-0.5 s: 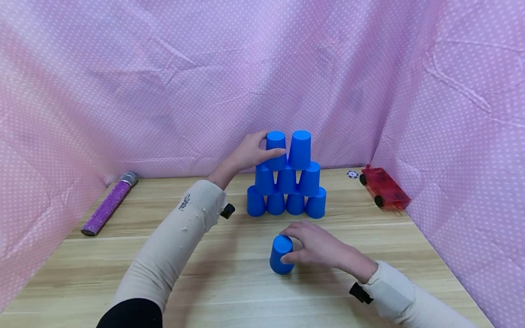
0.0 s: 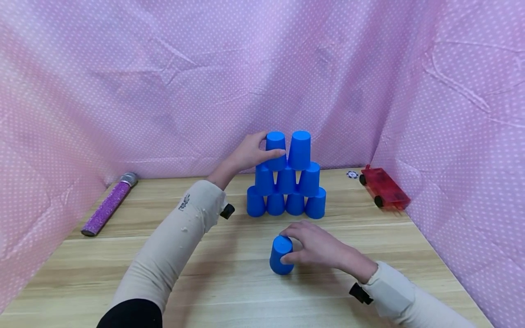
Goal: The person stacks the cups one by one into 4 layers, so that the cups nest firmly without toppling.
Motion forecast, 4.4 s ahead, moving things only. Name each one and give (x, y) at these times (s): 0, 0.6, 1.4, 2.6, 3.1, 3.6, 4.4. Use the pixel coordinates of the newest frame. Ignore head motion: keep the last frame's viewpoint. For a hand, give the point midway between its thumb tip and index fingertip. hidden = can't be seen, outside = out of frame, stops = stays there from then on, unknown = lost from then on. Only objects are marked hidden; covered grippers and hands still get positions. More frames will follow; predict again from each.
blue plastic cup: (281, 256) (281, 256) (282, 255) (281, 255) (282, 254) (281, 254) (289, 233)
left hand: (278, 144) (266, 149) (248, 194) (255, 205) stops
right hand: (278, 251) (278, 251) (278, 250) (278, 250) (278, 250) (278, 249) (286, 228)

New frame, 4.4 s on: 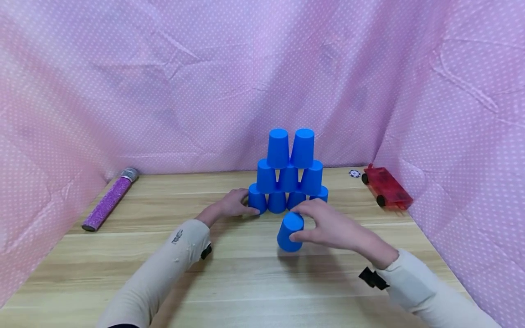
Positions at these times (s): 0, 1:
blue plastic cup: (290, 232) (305, 147)
right hand: (288, 227) (308, 139)

